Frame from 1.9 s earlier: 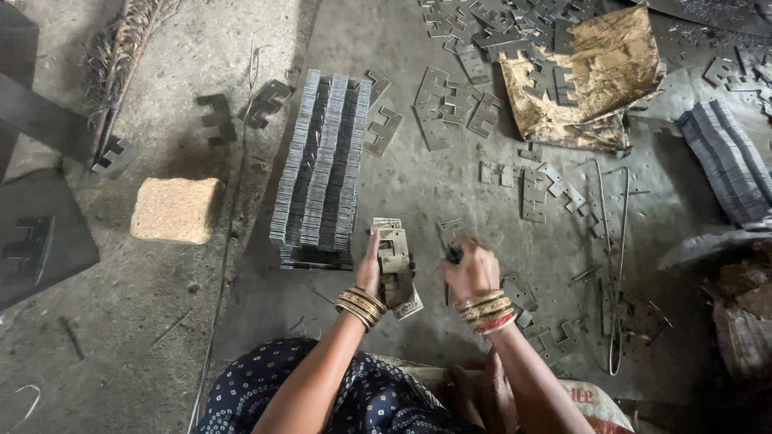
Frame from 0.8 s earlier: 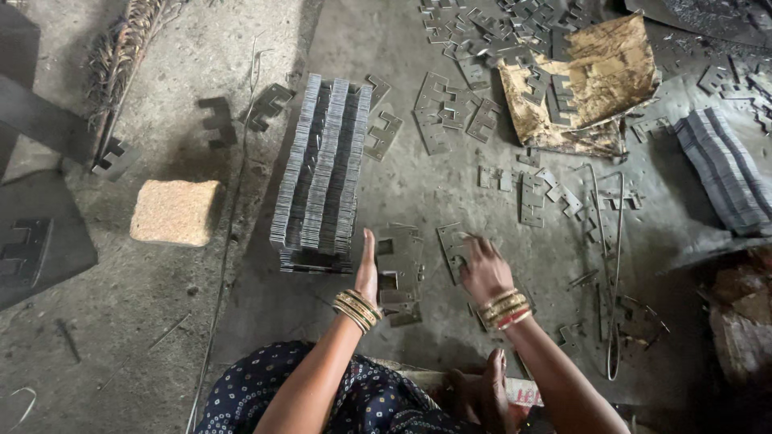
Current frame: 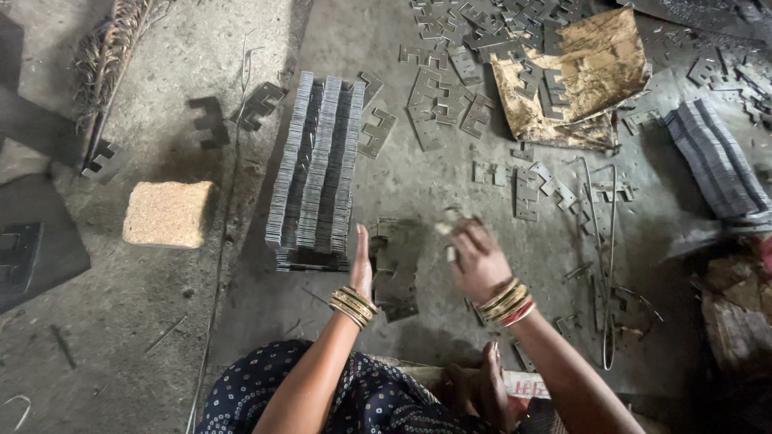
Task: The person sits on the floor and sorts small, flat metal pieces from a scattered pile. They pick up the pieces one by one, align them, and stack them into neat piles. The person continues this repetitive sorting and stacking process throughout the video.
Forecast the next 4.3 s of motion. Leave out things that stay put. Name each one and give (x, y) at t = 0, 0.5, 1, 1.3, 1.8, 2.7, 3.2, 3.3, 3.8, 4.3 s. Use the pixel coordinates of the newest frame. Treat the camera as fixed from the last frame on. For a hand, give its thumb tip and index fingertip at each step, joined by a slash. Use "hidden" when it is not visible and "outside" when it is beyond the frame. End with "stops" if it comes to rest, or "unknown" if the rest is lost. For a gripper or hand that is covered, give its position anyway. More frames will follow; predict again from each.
E-shaped metal plate: hidden hidden hidden hidden hidden hidden (536, 343) (530, 328) (497, 285) (425, 254)
left hand: (358, 229)/(362, 226) (367, 224)/(390, 227) (371, 221)/(400, 235) (379, 222)/(397, 231) (387, 228)/(398, 223) (394, 234)/(414, 243) (392, 231)/(409, 238) (392, 231)/(408, 240) (406, 242)/(411, 241) (387, 230)/(406, 233)
right hand: (457, 253)/(446, 229) (513, 292)/(520, 271) (506, 295)/(510, 270) (506, 290)/(511, 266) (484, 257)/(488, 236) (533, 259)/(532, 250) (549, 340)/(530, 317) (541, 341)/(525, 314) (512, 288)/(502, 261) (490, 267)/(489, 246)

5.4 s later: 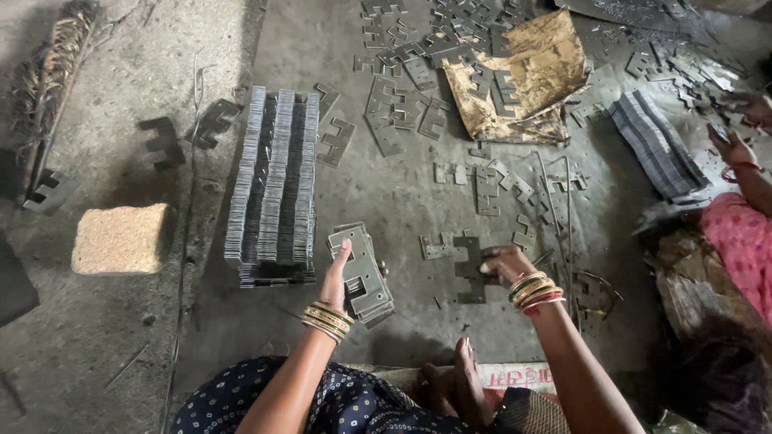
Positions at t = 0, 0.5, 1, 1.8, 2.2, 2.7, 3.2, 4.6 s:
bundle of E-shaped metal plates: (363, 274) (365, 278) (371, 285) (376, 277) (381, 271) (387, 271) (373, 266) (388, 277)
long bent wire tongs: (562, 245) (562, 245) (562, 245) (578, 224) (595, 223) (595, 227) (637, 262) (509, 254)
dark E-shaped metal plate: (472, 269) (363, 276) hidden hidden hidden hidden hidden hidden
E-shaped metal plate: (444, 245) (440, 247) (372, 245) hidden hidden hidden hidden hidden
left hand: (346, 242)/(368, 247) (347, 249)/(369, 256) (362, 256)/(377, 262) (378, 257)/(381, 253) (382, 250)/(381, 247) (386, 249)/(389, 248) (372, 247)/(374, 246) (384, 254)/(391, 257)
right hand: (484, 266)/(482, 256) (456, 255)/(451, 233) (385, 257)/(386, 248) (548, 247)/(566, 244) (591, 263)/(610, 258) (591, 265)/(596, 253) (670, 289)/(668, 279) (581, 284)/(592, 284)

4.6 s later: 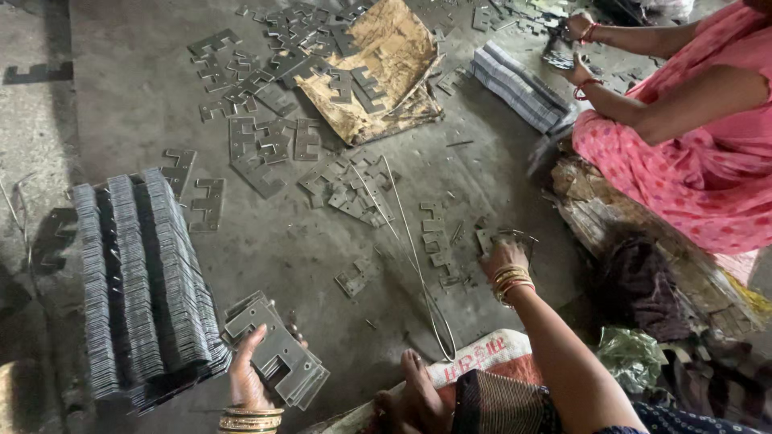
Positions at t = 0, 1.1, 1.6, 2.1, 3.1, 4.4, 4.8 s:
bundle of E-shaped metal plates: (276, 351) (274, 352) (271, 355) (273, 352) (257, 362) (244, 354) (262, 342)
long bent wire tongs: (413, 257) (413, 257) (413, 257) (413, 257) (248, 209) (245, 105) (344, 180)
small E-shaped metal plate: (435, 237) (431, 235) (427, 225) (482, 255) hidden hidden hidden
loose heap of E-shaped metal plates: (270, 148) (270, 148) (270, 148) (270, 148) (270, 148) (247, 156) (298, 176)
left hand: (261, 330)/(275, 325) (257, 333)/(273, 326) (256, 334)/(266, 329) (256, 330)/(270, 326) (253, 347)/(253, 338) (263, 355)/(250, 339) (276, 342)/(270, 351)
right hand: (485, 259)/(495, 255) (439, 264)/(454, 249) (435, 223)/(438, 221) (487, 247)/(505, 253) (265, 232)/(263, 206) (254, 133)/(268, 131) (378, 218)/(379, 201)

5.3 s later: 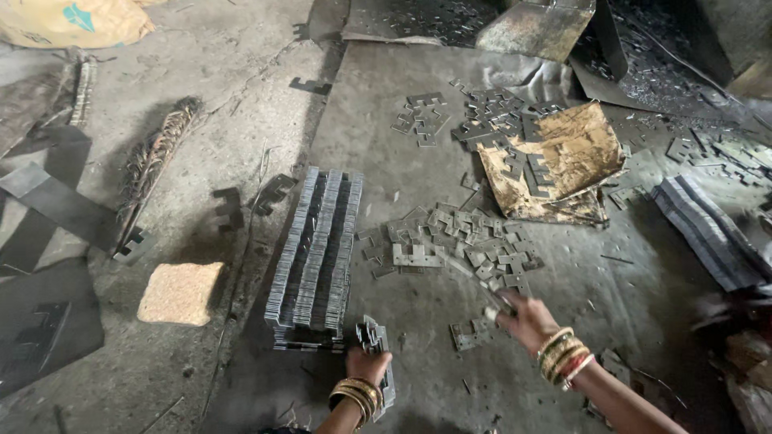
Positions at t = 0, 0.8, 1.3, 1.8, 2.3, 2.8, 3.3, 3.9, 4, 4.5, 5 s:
long bent wire tongs: (482, 285) (530, 253) (633, 306) (594, 295) (561, 289) (597, 306) (551, 272) (577, 305) (535, 317) stops
loose heap of E-shaped metal plates: (464, 239) (475, 251) (477, 283) (462, 281) (461, 283) (465, 293) (455, 297) (442, 300) stops
left hand: (390, 357)/(381, 360) (392, 351)/(379, 354) (396, 349)/(384, 351) (393, 350)/(383, 356) (391, 352)/(382, 356) (395, 350)/(379, 354) (391, 349)/(372, 348) (393, 351)/(388, 352) (393, 348)/(390, 346) (375, 341)/(381, 348) (378, 338)/(384, 340)
right hand: (489, 315)/(494, 295) (539, 286)/(551, 273) (655, 357)/(670, 331) (631, 363)/(639, 336) (590, 354)/(594, 327) (617, 370)/(627, 342) (560, 311)/(575, 288) (608, 377)/(616, 350) (592, 389)/(596, 361) (463, 280)/(450, 261) (445, 342)/(432, 329)

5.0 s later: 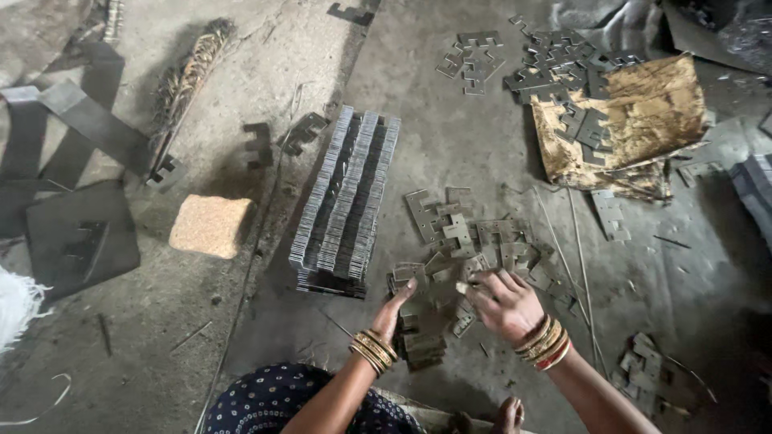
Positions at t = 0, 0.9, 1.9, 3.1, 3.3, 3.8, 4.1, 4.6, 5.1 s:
bundle of E-shaped metal plates: (417, 316) (415, 327) (406, 341) (396, 332) (399, 329) (377, 282) (320, 265) (329, 276) (329, 276)
shiny E-shaped metal plate: hidden hidden hidden hidden hidden (369, 273) (369, 245) (369, 193) (326, 204)
left hand: (411, 290)/(416, 291) (409, 296)/(424, 300) (399, 302)/(379, 314) (308, 259)/(291, 235) (309, 256)/(294, 236) (309, 253)/(296, 238) (286, 235)/(296, 240) (295, 238)/(299, 229) (300, 240)/(304, 227)
right hand: (483, 304)/(471, 289) (441, 317)/(438, 321) (426, 349)/(431, 319) (412, 351)/(416, 315) (412, 355)/(419, 325) (388, 299)/(390, 274) (330, 280)/(341, 235) (385, 205)/(382, 188) (344, 233)/(354, 210)

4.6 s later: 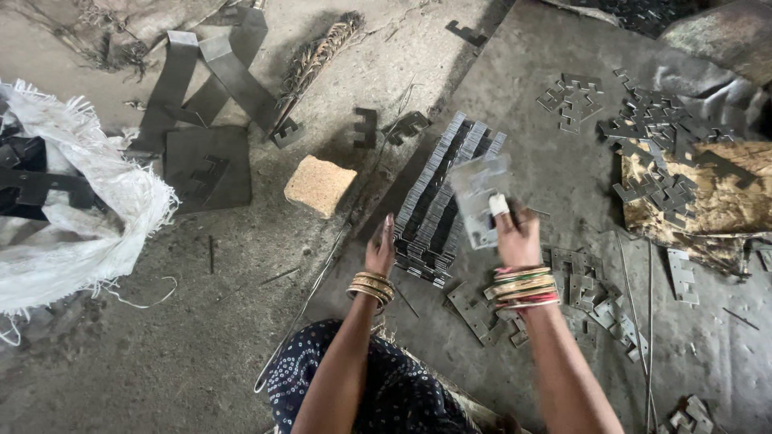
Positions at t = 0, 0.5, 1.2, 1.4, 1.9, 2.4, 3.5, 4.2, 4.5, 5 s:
shiny E-shaped metal plate: (480, 199) (440, 199) (435, 235) (461, 204) (435, 224) (505, 291) (427, 264) hidden hidden hidden
left hand: (388, 224)/(389, 218) (390, 228)/(393, 218) (400, 233)/(394, 220) (400, 232)/(395, 219) (400, 233)/(396, 221) (399, 229)/(396, 218) (394, 224)/(394, 217) (415, 246)/(389, 222) (402, 233)/(387, 235) (403, 229)/(392, 234)
right hand: (493, 213)/(492, 197) (450, 228)/(462, 210) (440, 247)/(451, 242) (458, 241)/(469, 233) (443, 255)/(458, 246) (501, 292)/(503, 284) (451, 281)/(448, 258) (422, 286)/(429, 247) (421, 282)/(416, 253) (439, 293)/(494, 263)

